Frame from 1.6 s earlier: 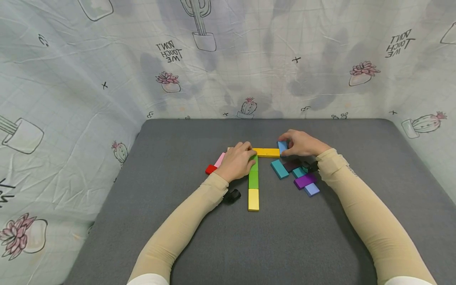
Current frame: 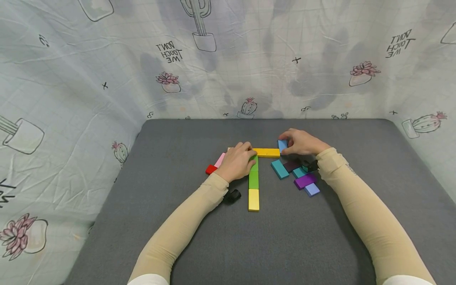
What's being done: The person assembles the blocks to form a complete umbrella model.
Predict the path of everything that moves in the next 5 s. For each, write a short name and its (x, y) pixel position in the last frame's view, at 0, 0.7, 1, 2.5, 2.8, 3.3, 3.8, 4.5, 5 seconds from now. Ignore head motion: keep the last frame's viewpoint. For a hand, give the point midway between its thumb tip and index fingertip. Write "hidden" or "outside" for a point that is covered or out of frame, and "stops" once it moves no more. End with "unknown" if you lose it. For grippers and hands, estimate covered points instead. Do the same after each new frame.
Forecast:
right hand: (279, 147) (279, 147) (279, 147) (273, 157) (274, 156) (279, 160) (274, 167) stops

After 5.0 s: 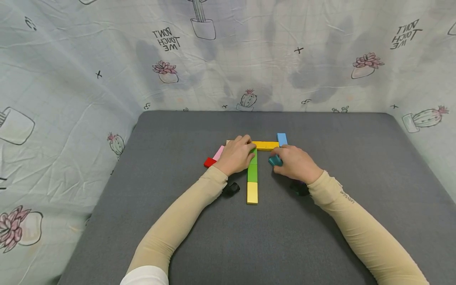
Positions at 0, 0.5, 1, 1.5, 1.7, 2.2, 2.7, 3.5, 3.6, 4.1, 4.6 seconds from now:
teal block: (276, 161) (278, 138) (275, 122) stops
right hand: (272, 163) (274, 138) (272, 118) (270, 121) (270, 121) (270, 123) (270, 124) (270, 124) (271, 123) (273, 122) (282, 124)

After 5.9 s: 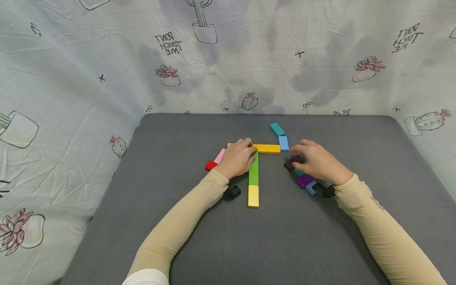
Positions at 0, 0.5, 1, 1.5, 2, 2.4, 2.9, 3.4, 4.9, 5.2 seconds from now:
dark brown block: (292, 163) (292, 163) (291, 163) (277, 134) (265, 114) (262, 116) (261, 118) stops
right hand: (291, 160) (289, 166) (286, 165) (275, 133) (259, 109) (257, 111) (258, 115) (257, 116) stops

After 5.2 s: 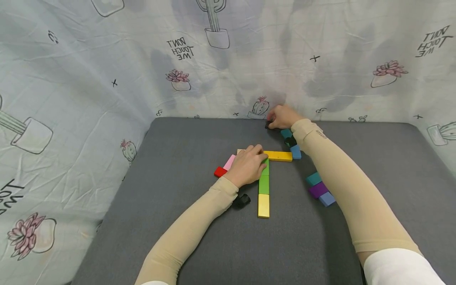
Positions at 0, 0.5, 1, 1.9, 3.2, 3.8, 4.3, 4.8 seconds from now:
right hand: (267, 123) (266, 124) (266, 124) (266, 124) (306, 142) (314, 157) (318, 161) (318, 165)

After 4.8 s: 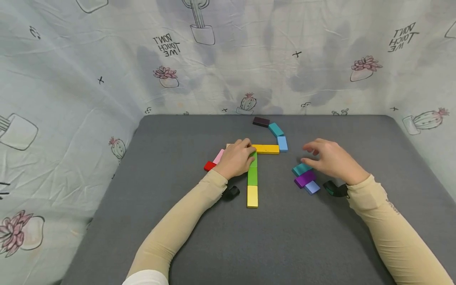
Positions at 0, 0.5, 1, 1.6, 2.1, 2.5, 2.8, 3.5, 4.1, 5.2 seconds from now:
teal block: (303, 168) (302, 168) (302, 167) (301, 167) (299, 167) (298, 167) (296, 166) (253, 120) (235, 120) (239, 122)
right hand: (302, 157) (299, 161) (297, 166) (298, 165) (301, 166) (296, 168) (293, 168) (248, 122) (232, 120) (236, 123)

